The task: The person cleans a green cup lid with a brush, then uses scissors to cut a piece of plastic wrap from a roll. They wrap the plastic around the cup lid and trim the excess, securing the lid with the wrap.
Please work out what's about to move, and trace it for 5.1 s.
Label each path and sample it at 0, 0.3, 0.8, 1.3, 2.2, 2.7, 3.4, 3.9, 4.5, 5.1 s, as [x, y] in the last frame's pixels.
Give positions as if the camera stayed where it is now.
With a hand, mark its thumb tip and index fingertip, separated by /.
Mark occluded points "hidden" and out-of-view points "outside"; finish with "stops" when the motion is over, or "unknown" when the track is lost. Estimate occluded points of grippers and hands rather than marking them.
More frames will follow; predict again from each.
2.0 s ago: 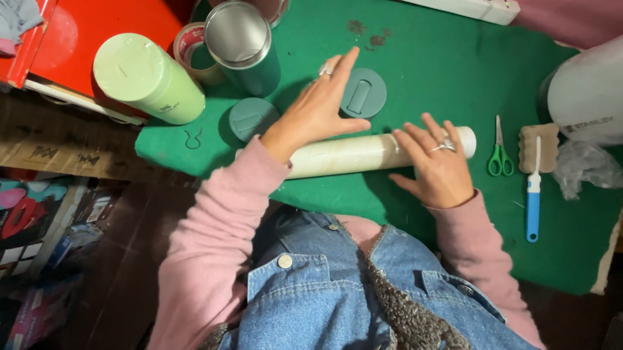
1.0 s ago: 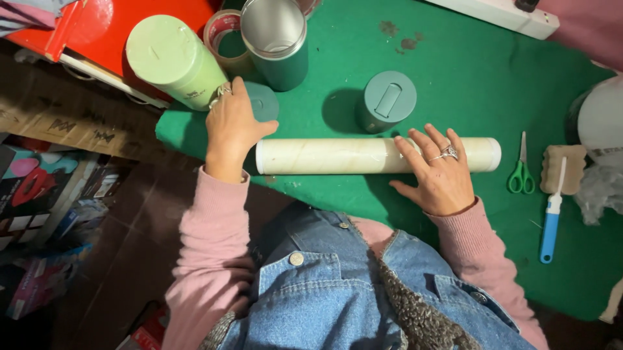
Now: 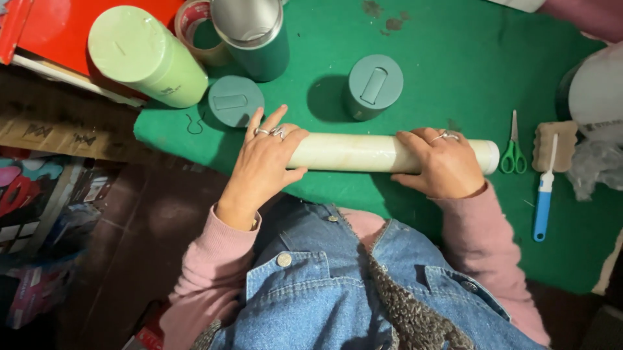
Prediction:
small green cup with flip lid: [374, 86] [374, 86] [382, 103] stops
left hand: [301, 171]/[304, 137] [300, 171]/[304, 135] [301, 168]/[304, 136] [297, 174]/[300, 127] [313, 159]/[310, 147] [323, 160]/[320, 146] [322, 163]/[318, 147] [340, 161]/[340, 158] [323, 170]/[327, 165] [311, 166]/[316, 162]
right hand: [399, 177]/[401, 132] [371, 124]/[394, 56] [382, 135]/[373, 74] [402, 145]/[448, 43] [414, 173]/[415, 147] [402, 170]/[405, 146] [365, 155]/[370, 153] [366, 163]/[369, 159] [371, 169]/[374, 163] [366, 171]/[365, 164]

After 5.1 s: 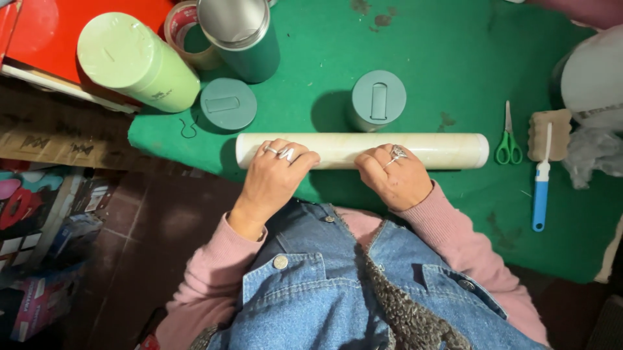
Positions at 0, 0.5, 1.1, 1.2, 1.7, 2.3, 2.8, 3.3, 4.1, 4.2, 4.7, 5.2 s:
roll of plastic wrap: [360, 150] [343, 149] [344, 148] [344, 148] [344, 147] [349, 147] [349, 148] [349, 148] [350, 149] [355, 152] stops
left hand: [308, 165]/[313, 161] [297, 158]/[294, 154] [322, 160]/[323, 157] [322, 160]/[323, 157] [337, 167]/[340, 154] [344, 158]/[342, 156] [354, 158]/[353, 156] [355, 157]/[354, 155] [341, 159]/[343, 158] [344, 160]/[343, 158] [298, 156]/[306, 151] [245, 143]/[238, 120]
right hand: [363, 169]/[363, 162] [420, 172]/[441, 126] [392, 160]/[391, 142] [389, 158]/[387, 148] [392, 164]/[387, 151] [417, 161]/[412, 152] [421, 163]/[420, 159] [438, 162]/[443, 155] [449, 169]/[450, 162] [452, 170]/[453, 163] [456, 170]/[458, 163] [458, 170]/[463, 164]

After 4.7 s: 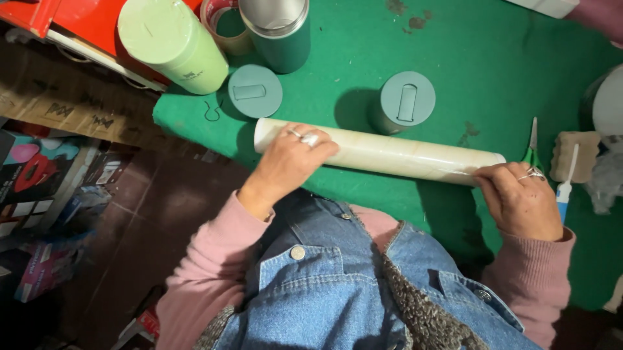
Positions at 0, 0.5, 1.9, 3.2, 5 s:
roll of plastic wrap: [380, 154] [384, 154] [386, 153] [390, 152] [434, 165]
left hand: [324, 154]/[332, 150] [272, 136]/[267, 113] [281, 121]/[275, 116] [295, 125]/[291, 120] outside
right hand: [481, 181]/[484, 175] [484, 181]/[490, 176] [487, 181]/[494, 177] [494, 183]/[499, 177] unknown

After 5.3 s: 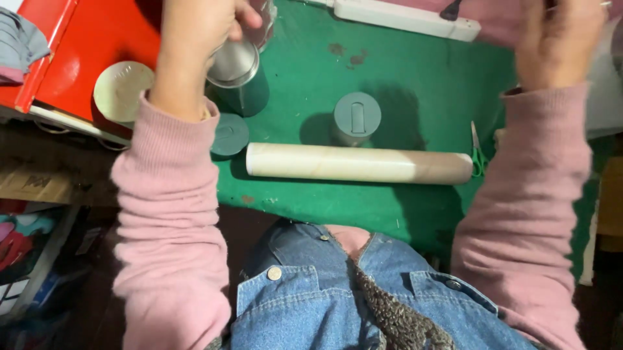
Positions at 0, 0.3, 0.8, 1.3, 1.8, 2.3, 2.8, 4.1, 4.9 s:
roll of plastic wrap: [359, 164] [365, 148] [338, 132] stops
small green cup with flip lid: [356, 118] [356, 118] [356, 118] [356, 118] [356, 118] [354, 113] [357, 136] [355, 146] [357, 144]
left hand: outside outside [359, 67]/[344, 33] [350, 76]/[349, 74] [348, 77]/[349, 78] [341, 81]/[344, 78] [344, 104]/[346, 111] [315, 99]/[299, 89] [366, 155]/[367, 110]
right hand: [545, 10]/[545, 8] [500, 1]/outside [445, 32]/[450, 19] [443, 46]/[453, 36] [390, 80]/[392, 53] [357, 95]/[351, 98] [355, 155]/[353, 105] [371, 160]/[353, 114] [371, 156]/[356, 111]

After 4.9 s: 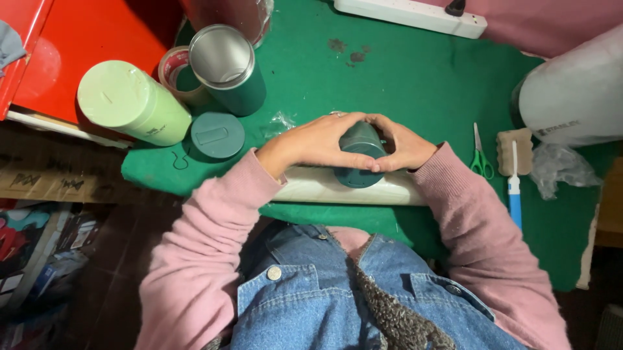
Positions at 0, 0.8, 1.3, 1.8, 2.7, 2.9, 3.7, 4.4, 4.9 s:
small green cup with flip lid: [359, 156] [367, 123] [365, 127] [355, 152] [355, 199] [348, 212] [345, 205] stops
left hand: [370, 169]/[371, 120] [361, 123]/[352, 92] [354, 110]/[350, 112] [344, 133]/[354, 141] [351, 192]/[336, 179] [344, 218]/[326, 178] [341, 216]/[329, 162] [339, 225]/[327, 166] [337, 226]/[325, 166]
right hand: [374, 169]/[358, 119] [383, 132]/[367, 78] [390, 120]/[362, 90] [396, 172]/[382, 172] [356, 220]/[364, 160] [355, 223]/[355, 172] [357, 201]/[352, 168] [380, 222]/[379, 184] [350, 220]/[342, 174]

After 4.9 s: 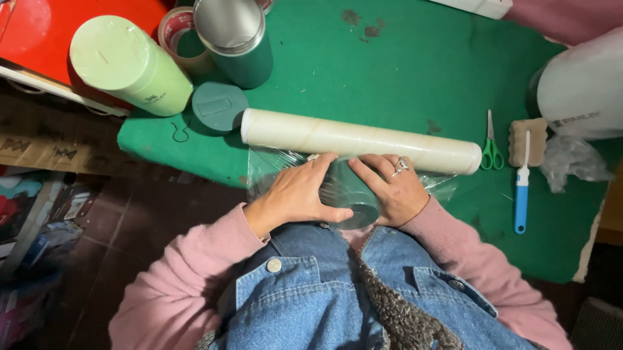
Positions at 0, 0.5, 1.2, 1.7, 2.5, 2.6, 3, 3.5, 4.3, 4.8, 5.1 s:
roll of plastic wrap: [360, 141] [360, 141] [360, 141] [360, 141] [360, 141] [360, 141] [360, 141] [360, 141] [360, 141] [360, 141] [362, 106]
small green cup with flip lid: [351, 194] [350, 194] [350, 184] [361, 163] [362, 157] [361, 157] [352, 166] [343, 168] [341, 163] [368, 162] [369, 166]
left hand: [347, 215]/[336, 151] [320, 185]/[294, 178] [353, 220]/[356, 149] [361, 195]/[366, 131] [362, 188]/[365, 127] [361, 188]/[364, 127] [356, 172]/[361, 133] [311, 168]/[297, 148] [350, 178]/[332, 112] [370, 180]/[371, 136] [378, 188]/[377, 136]
right hand: [359, 209]/[354, 160] [356, 218]/[355, 153] [353, 217]/[359, 148] [370, 187]/[371, 136] [424, 176]/[421, 166] [434, 185]/[437, 160] [335, 186]/[343, 126] [329, 181]/[331, 124] [331, 197]/[346, 110] [390, 142]/[377, 100] [373, 142]/[357, 103]

